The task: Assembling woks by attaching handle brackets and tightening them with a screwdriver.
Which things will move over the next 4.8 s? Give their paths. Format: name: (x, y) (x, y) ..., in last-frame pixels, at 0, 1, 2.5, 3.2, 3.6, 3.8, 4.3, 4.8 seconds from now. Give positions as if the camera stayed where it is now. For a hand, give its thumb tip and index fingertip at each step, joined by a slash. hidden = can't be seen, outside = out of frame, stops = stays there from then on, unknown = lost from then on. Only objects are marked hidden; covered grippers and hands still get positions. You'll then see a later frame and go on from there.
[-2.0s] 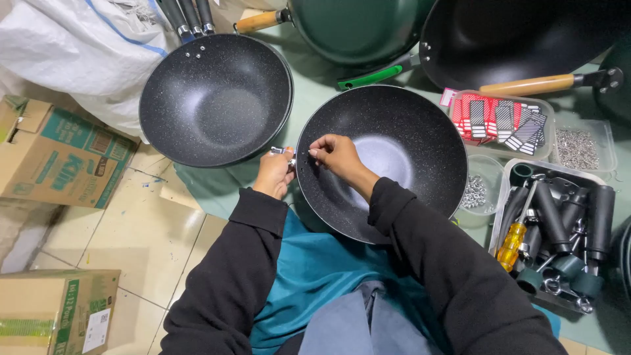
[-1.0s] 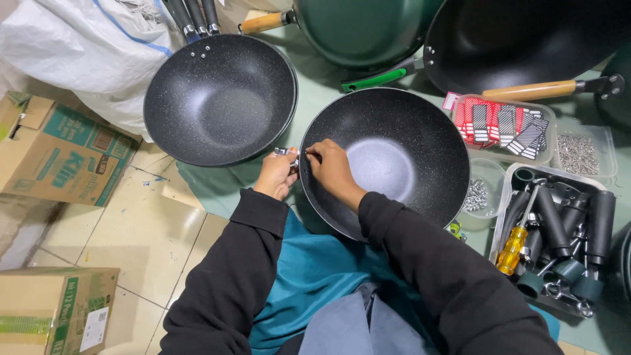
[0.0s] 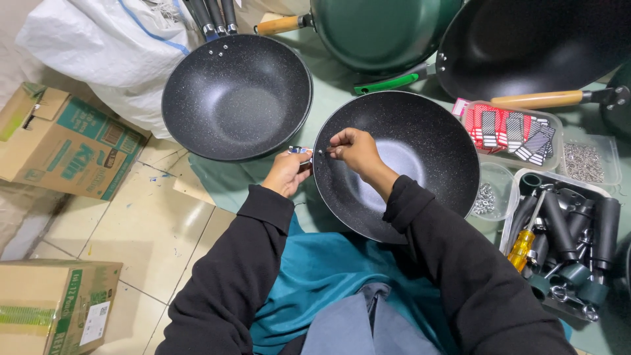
left hand: (314, 152)/(310, 149) (316, 160)/(315, 145) (318, 162)/(315, 149) (308, 165)/(303, 157) (301, 158)/(301, 156) (300, 158)/(301, 155) (303, 161)/(304, 153) (307, 163)/(305, 154)
right hand: (336, 151)/(329, 143) (340, 156)/(325, 152) (327, 153)/(321, 150) (306, 164)/(304, 162) (304, 165)/(304, 164) (304, 165)/(305, 163) (306, 164)/(308, 162) (317, 147)/(311, 147)

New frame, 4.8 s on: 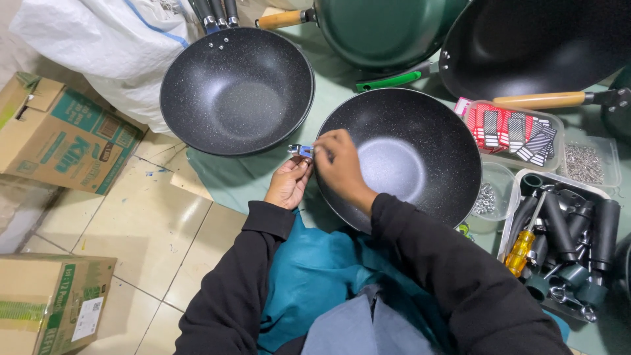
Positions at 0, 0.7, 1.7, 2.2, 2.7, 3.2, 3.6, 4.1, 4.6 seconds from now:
left hand: (307, 163)/(306, 154) (312, 154)/(308, 149) (320, 152)/(314, 142) (319, 152)/(313, 143) (320, 148)/(315, 142) (320, 146)/(316, 144) (320, 154)/(314, 145) stops
right hand: (319, 147)/(313, 147) (297, 177)/(320, 150) (312, 185)/(323, 147) stops

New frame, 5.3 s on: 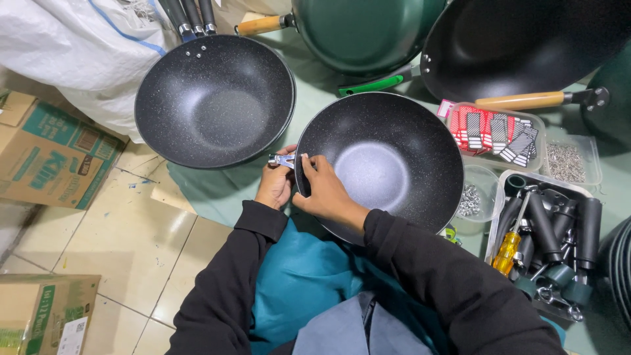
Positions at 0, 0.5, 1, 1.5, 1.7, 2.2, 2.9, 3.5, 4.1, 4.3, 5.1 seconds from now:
speckled black wok with green exterior: (380, 169) (380, 169) (379, 169) (376, 171) (373, 173) (371, 167) (401, 149) (420, 160) stops
chrome handle bracket: (281, 160) (282, 161) (282, 162) (280, 166) (278, 168) (285, 148) (480, 98) (509, 124) stops
left hand: (302, 157)/(297, 148) (303, 161)/(298, 151) (306, 162)/(300, 150) (300, 165)/(296, 156) (300, 168)/(294, 156) (301, 139)/(296, 126) (459, 89)/(457, 82) (490, 117)/(487, 114) (486, 113)/(499, 115) (488, 111)/(496, 112) (486, 112)/(487, 114)
right hand: (295, 197)/(304, 156) (296, 196)/(306, 156) (296, 194)/(307, 155) (299, 195)/(307, 159) (301, 197)/(306, 161) (317, 189)/(311, 132) (449, 145)/(455, 104) (509, 127)/(489, 127) (488, 136)/(490, 138) stops

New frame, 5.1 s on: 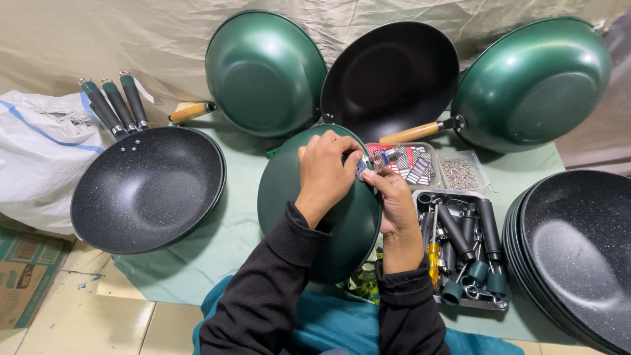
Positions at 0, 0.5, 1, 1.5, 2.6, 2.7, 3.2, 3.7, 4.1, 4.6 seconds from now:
speckled black wok with green exterior: (319, 202) (318, 203) (318, 203) (317, 203) (306, 192) stops
left hand: (358, 154)/(359, 155) (357, 154)/(357, 156) (359, 157)/(358, 157) (358, 157)/(357, 156) (352, 165)/(352, 165) stops
right hand: (363, 170)/(369, 171) (363, 171)/(369, 173) (362, 171)/(367, 172) (363, 172)/(366, 168) (361, 179)/(364, 183) stops

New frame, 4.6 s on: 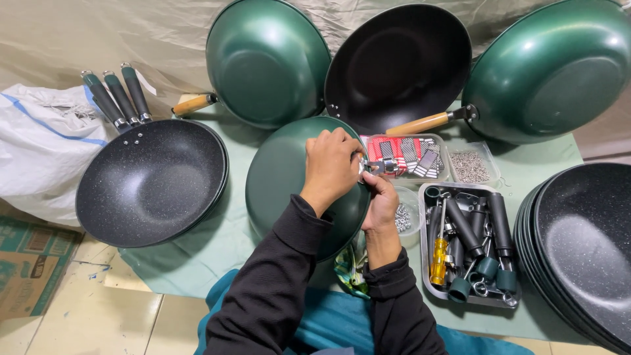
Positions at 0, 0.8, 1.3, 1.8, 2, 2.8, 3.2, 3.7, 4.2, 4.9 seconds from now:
speckled black wok with green exterior: (310, 187) (310, 187) (310, 188) (310, 187) (310, 188) (300, 188) (268, 183) (284, 211) (300, 207) (303, 206)
chrome handle bracket: (378, 167) (378, 167) (378, 167) (379, 167) (378, 167) (364, 162) (293, 159) (197, 217) (215, 224) (217, 229)
left hand: (357, 158)/(357, 158) (358, 160)/(357, 159) (362, 160)/(357, 158) (362, 160)/(358, 156) (359, 159)/(357, 158) (344, 157)/(349, 155) (270, 163)/(276, 156) (213, 212)/(211, 217) (233, 217)/(233, 219) (237, 222)/(235, 221)
right hand: (366, 175)/(369, 176) (366, 174)/(370, 179) (366, 173)/(368, 176) (366, 175)/(369, 177) (365, 174)/(368, 175) (352, 172)/(358, 172) (276, 197)/(281, 163) (232, 236)/(222, 199) (236, 245)/(237, 211) (397, 194)/(394, 193)

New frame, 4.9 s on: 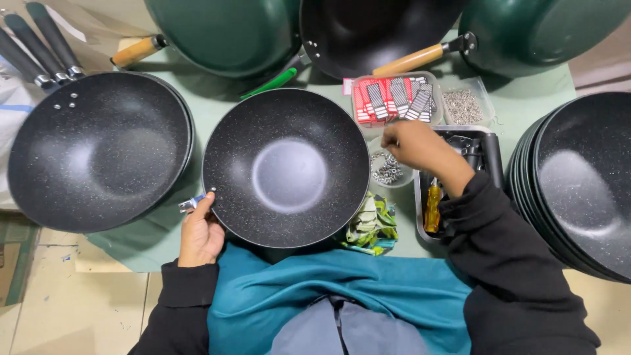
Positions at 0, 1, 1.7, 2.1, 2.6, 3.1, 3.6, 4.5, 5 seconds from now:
speckled black wok with green exterior: (286, 169) (285, 170) (288, 169) (291, 168) (291, 167) (291, 164) (297, 161) (291, 169) (290, 170)
left hand: (213, 194)/(211, 193) (211, 196)/(211, 195) (205, 195)/(208, 198) (209, 204)/(208, 202) (210, 203)/(212, 198) (207, 204)/(210, 208) (211, 212)/(212, 215) stops
right hand: (389, 148)/(385, 147) (392, 161)/(389, 162) (380, 163)/(378, 163) (380, 161)/(378, 159) (385, 150)/(392, 149) (214, 229)/(214, 221) (200, 219)/(197, 216) (227, 198)/(227, 198) (228, 199)/(225, 197)

